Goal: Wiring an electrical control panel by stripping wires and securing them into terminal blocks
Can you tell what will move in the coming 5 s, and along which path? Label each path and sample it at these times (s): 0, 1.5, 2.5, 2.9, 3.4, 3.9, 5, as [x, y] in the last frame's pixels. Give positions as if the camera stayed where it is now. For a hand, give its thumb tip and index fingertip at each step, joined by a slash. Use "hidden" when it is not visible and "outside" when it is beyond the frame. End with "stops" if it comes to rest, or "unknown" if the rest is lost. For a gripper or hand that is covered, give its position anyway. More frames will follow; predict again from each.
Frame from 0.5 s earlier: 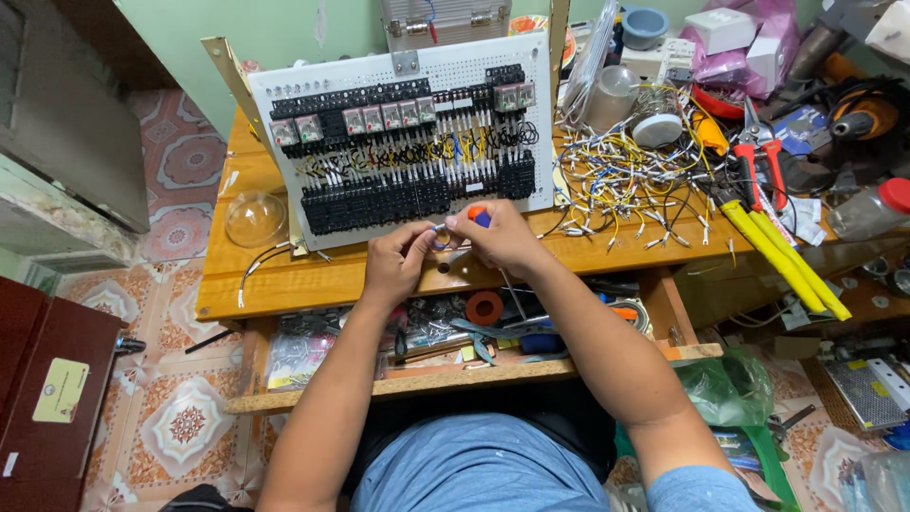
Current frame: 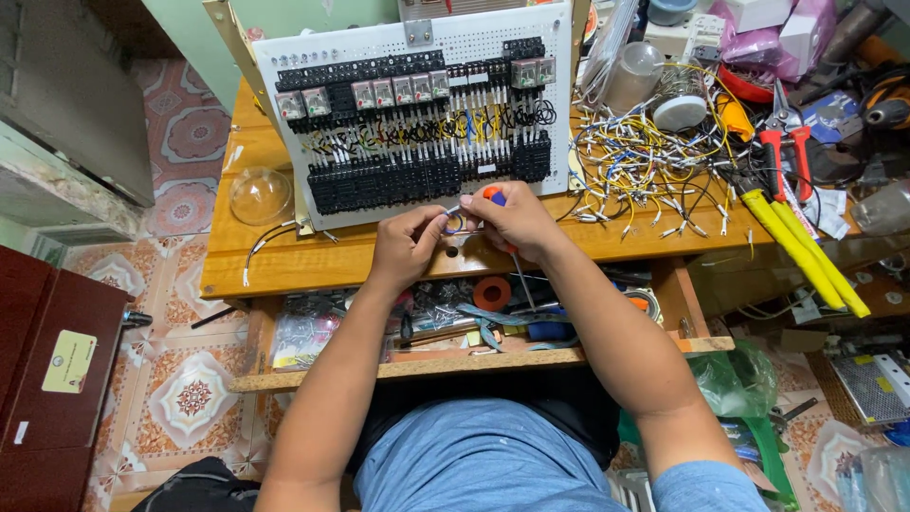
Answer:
screwdriver with blue and orange handle: [496, 199] [492, 208] [497, 204] [649, 127] [681, 158] [693, 143] [546, 193]
short blue looped wire: [455, 220] [464, 221] [462, 210] [465, 220] [489, 237] [487, 237] [498, 237]
left hand: [443, 216]/[449, 212] [453, 220]/[453, 216] [449, 220]/[447, 217] [453, 227]/[449, 228] [475, 238]/[475, 232] [475, 241]/[472, 236] [462, 224]/[472, 206]
right hand: [466, 204]/[470, 216] [463, 215]/[465, 209] [474, 206]/[475, 202] [606, 137]/[605, 147] [668, 166]/[672, 165] [672, 145]/[672, 149] [512, 200]/[512, 190]

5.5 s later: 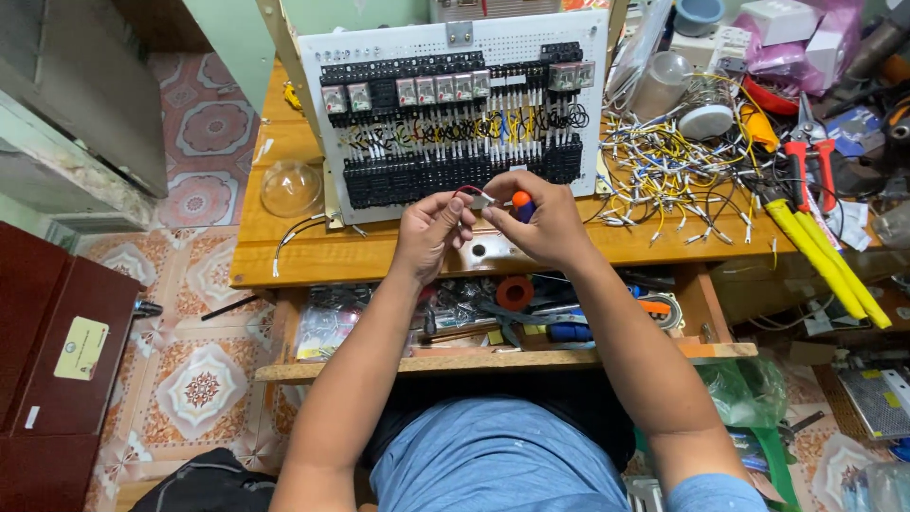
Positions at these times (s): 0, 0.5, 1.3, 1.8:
short red wire: [469, 192] [480, 199] [489, 223] [491, 232]
left hand: [462, 198]/[470, 195] [479, 215]/[481, 195] [487, 224]/[492, 223] [485, 228]/[489, 222]
right hand: [486, 212]/[484, 191] [495, 216]/[490, 211] [494, 199]/[503, 221] [494, 201]/[504, 220]

